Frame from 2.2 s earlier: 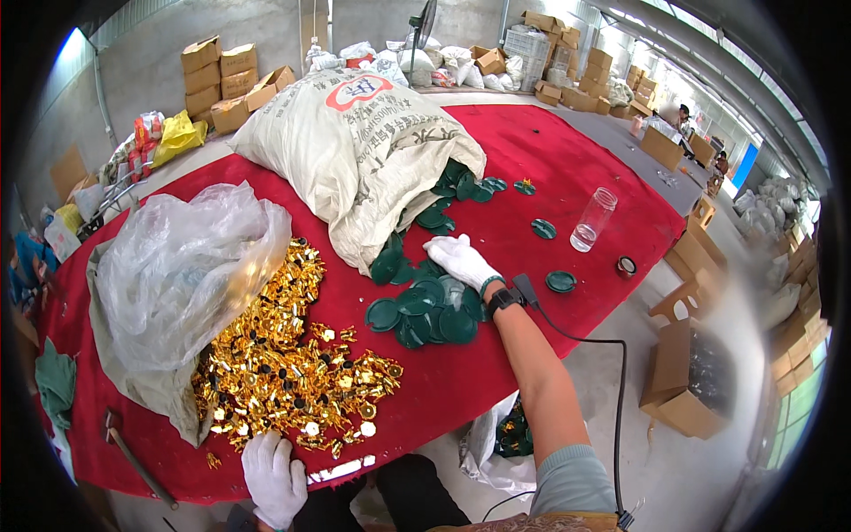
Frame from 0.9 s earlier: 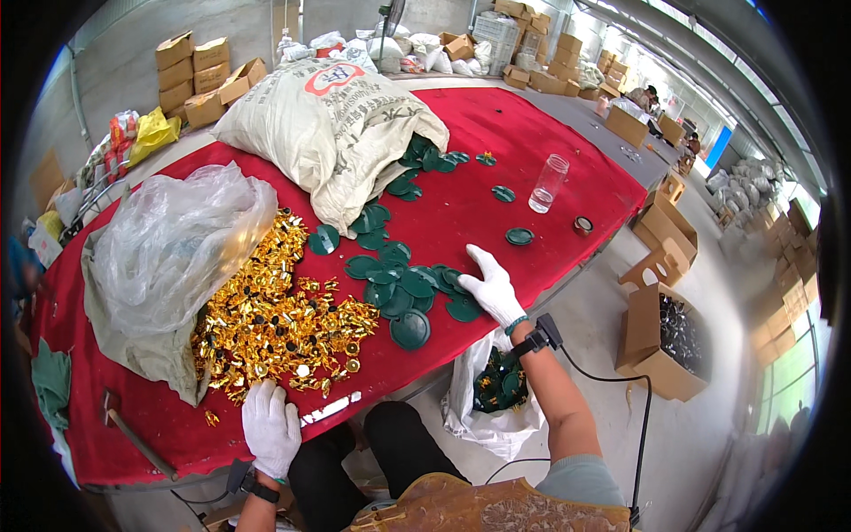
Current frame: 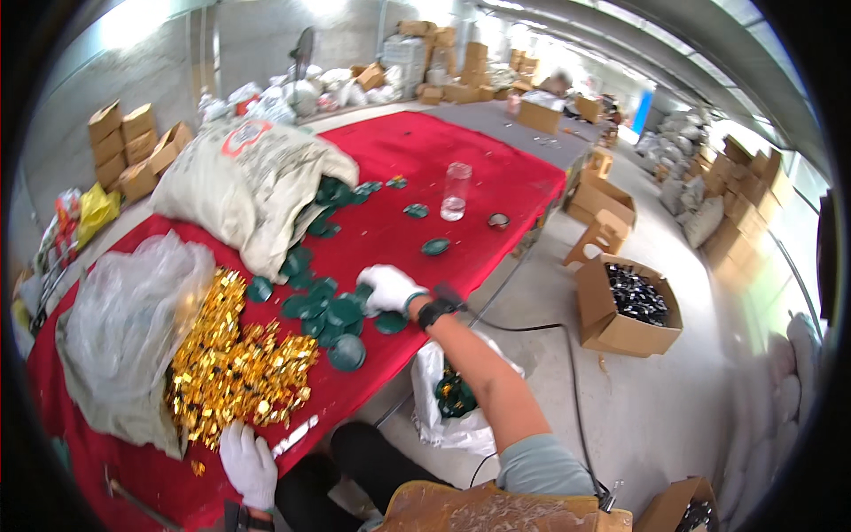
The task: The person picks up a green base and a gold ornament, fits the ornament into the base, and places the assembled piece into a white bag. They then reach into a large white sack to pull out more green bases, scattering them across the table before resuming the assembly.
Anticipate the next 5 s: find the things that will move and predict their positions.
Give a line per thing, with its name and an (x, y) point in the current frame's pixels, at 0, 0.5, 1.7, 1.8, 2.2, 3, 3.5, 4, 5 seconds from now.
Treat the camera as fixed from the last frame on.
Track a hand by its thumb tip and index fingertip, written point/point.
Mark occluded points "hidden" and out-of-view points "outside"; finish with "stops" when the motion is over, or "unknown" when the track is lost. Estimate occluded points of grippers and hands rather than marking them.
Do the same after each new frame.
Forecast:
stack of green round bases: (382, 309) (398, 324) (323, 474) (322, 478) (309, 499) (304, 494) (310, 494) (308, 497) (354, 482)
left hand: (257, 443)/(247, 431) (261, 438)/(251, 428) (286, 473)/(304, 451) (290, 479)/(303, 460) (278, 490)/(300, 471) (302, 508)/(296, 483) (303, 501)/(302, 484) (305, 507)/(294, 484) outside/(376, 509)
right hand: (371, 304)/(360, 284) (399, 326)/(396, 310) (323, 463)/(317, 455) (321, 465)/(313, 459) (312, 490)/(300, 485) (320, 504)/(300, 473) (316, 490)/(302, 467) (321, 502)/(304, 470) (367, 481)/(351, 468)

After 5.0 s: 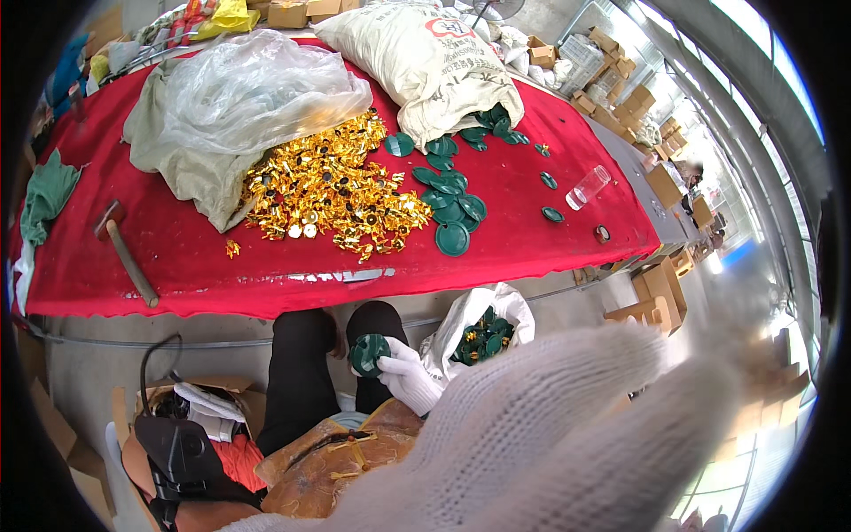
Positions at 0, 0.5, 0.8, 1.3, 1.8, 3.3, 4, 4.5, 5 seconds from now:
stack of green round bases: (368, 355) (367, 359) (369, 362) (368, 348) (328, 345) (309, 338) (314, 359) (317, 340) (311, 364)
small gold ornament: hidden hidden hidden hidden hidden (324, 337) (332, 355) (339, 353) hidden
left hand: (499, 379)/(496, 347) (422, 400)/(438, 325) (338, 481)/(357, 373) (263, 413)/(200, 296) (298, 330)/(335, 309) (289, 316)/(311, 305) (305, 328)/(316, 323) (324, 333)/(326, 327) (302, 330)/(325, 341)
right hand: (384, 360)/(373, 342) (377, 365)/(368, 348) (381, 370)/(369, 347) (381, 361)/(369, 326) (334, 356)/(326, 317) (332, 345)/(319, 323) (339, 365)/(330, 341) (339, 365)/(338, 345) (317, 385)/(318, 354)

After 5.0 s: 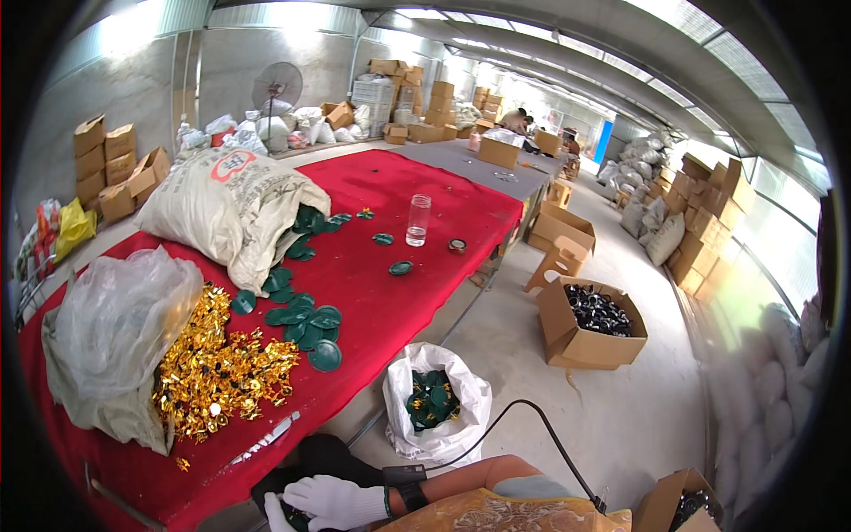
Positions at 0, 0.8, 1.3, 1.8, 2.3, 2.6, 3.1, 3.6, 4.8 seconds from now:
stack of green round bases: (295, 515) (298, 512) (305, 518) (311, 524) (302, 507) (318, 528) (309, 510) (271, 509) hidden
left hand: (268, 495)/(290, 493) (308, 501)/(299, 498) (284, 499)/(294, 502) (283, 496)/(305, 503) (308, 499)/(304, 498) (291, 502)/(314, 511) (313, 502)/(296, 497) (266, 499)/(272, 500) (267, 503)/(269, 502)
right hand: (309, 528)/(290, 506) (306, 520)/(310, 513) (290, 501)/(303, 512) (307, 512)/(313, 507) (315, 500)/(323, 504) (323, 523)/(327, 517) (308, 523)/(307, 527) (284, 511)/(296, 522) (283, 515)/(281, 515)

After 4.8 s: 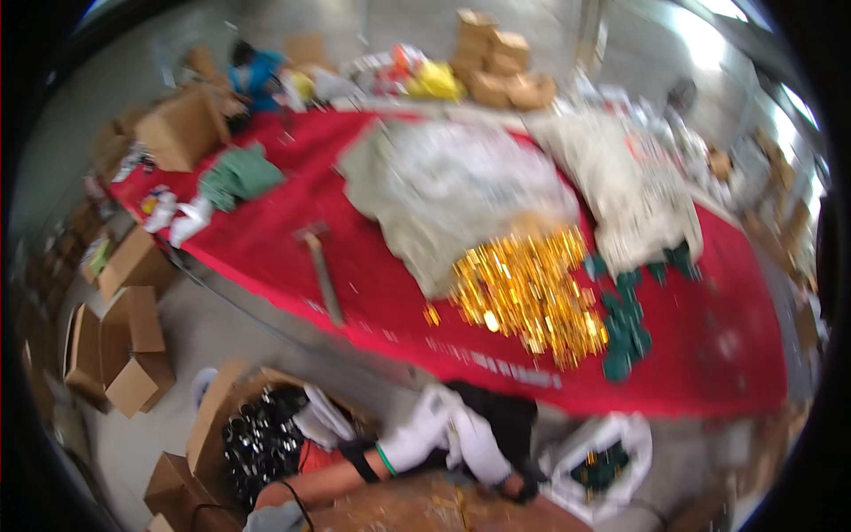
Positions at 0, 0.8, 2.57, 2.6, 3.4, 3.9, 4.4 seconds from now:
stack of green round bases: hidden (438, 411) (433, 432) (432, 436) (427, 433) (433, 433) (424, 434)
small gold ornament: hidden (454, 431) (445, 440) (444, 440) (436, 434) hidden hidden
left hand: (453, 402)/(452, 402) (456, 401)/(457, 403) (447, 421)/(444, 420) (445, 416)/(442, 417) (436, 408)/(438, 412) (448, 439)/(445, 423) (442, 412)/(443, 414)
right hand: (452, 421)/(447, 418) (452, 440)/(453, 418) (442, 444)/(444, 436) (439, 445)/(445, 431) (430, 445)/(442, 432) (442, 438)/(441, 445) (430, 444)/(439, 433)

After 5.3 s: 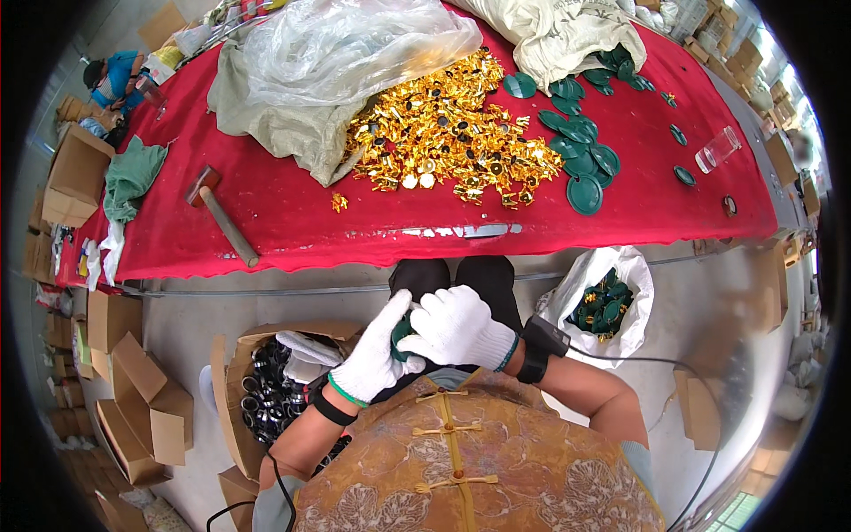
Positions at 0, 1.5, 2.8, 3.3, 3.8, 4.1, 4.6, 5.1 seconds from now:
stack of green round bases: (402, 336) (407, 329) (422, 338) (400, 348) (401, 334) (403, 319) (405, 343) (391, 310)
small gold ornament: hidden (417, 326) hidden (404, 341) hidden hidden hidden (411, 326)
left hand: (402, 294)/(418, 308) (406, 299)/(411, 303) (440, 341)/(422, 309) (399, 300)/(419, 323) (397, 294)/(415, 312) (425, 305)/(417, 305) (402, 297)/(428, 326) (408, 301)/(414, 307)
right hand: (407, 339)/(424, 327) (413, 317)/(416, 312) (405, 351)/(401, 328) (405, 334)/(415, 325) (396, 335)/(414, 322) (413, 319)/(409, 319) (411, 341)/(419, 329) (405, 314)/(406, 333)

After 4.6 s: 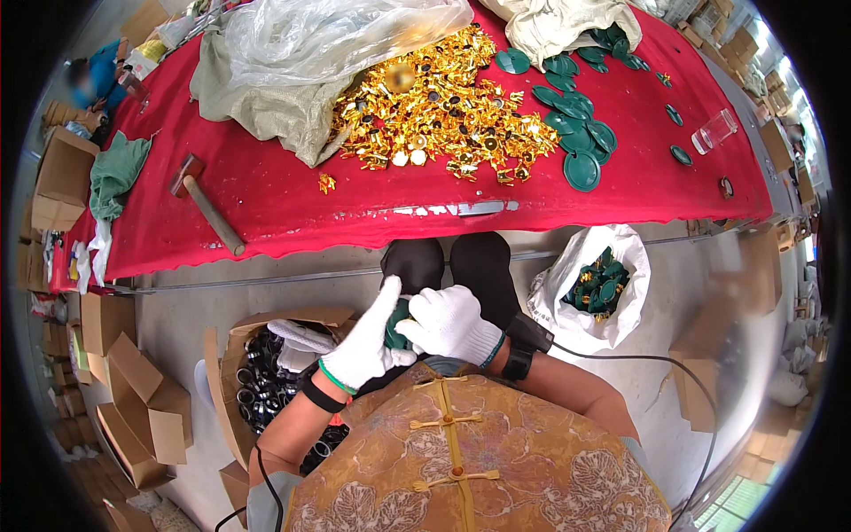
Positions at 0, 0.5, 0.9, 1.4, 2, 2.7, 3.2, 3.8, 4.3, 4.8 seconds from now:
stack of green round bases: (398, 326) (382, 292) (414, 332) (394, 311) (389, 279) (354, 287) (373, 312) (383, 318) (400, 327) (388, 311)
small gold ornament: hidden (403, 308) hidden hidden hidden hidden (381, 303) (394, 311) (403, 316) (412, 321)
left hand: (393, 278)/(421, 307) (398, 282)/(405, 288) (411, 282)/(425, 305) (397, 267)/(411, 288) (404, 268)/(391, 265) (363, 279)/(352, 267) (361, 267)/(384, 278) (380, 288)/(391, 285) (412, 325)/(401, 298) (406, 313)/(408, 304)
right hand: (403, 324)/(412, 311) (396, 295)/(398, 315) (415, 310)/(422, 308) (406, 303)/(405, 299) (396, 298)/(397, 288) (365, 291)/(365, 309) (379, 316)/(384, 299) (391, 320)/(395, 311) (407, 310)/(406, 331) (406, 330)/(406, 319)

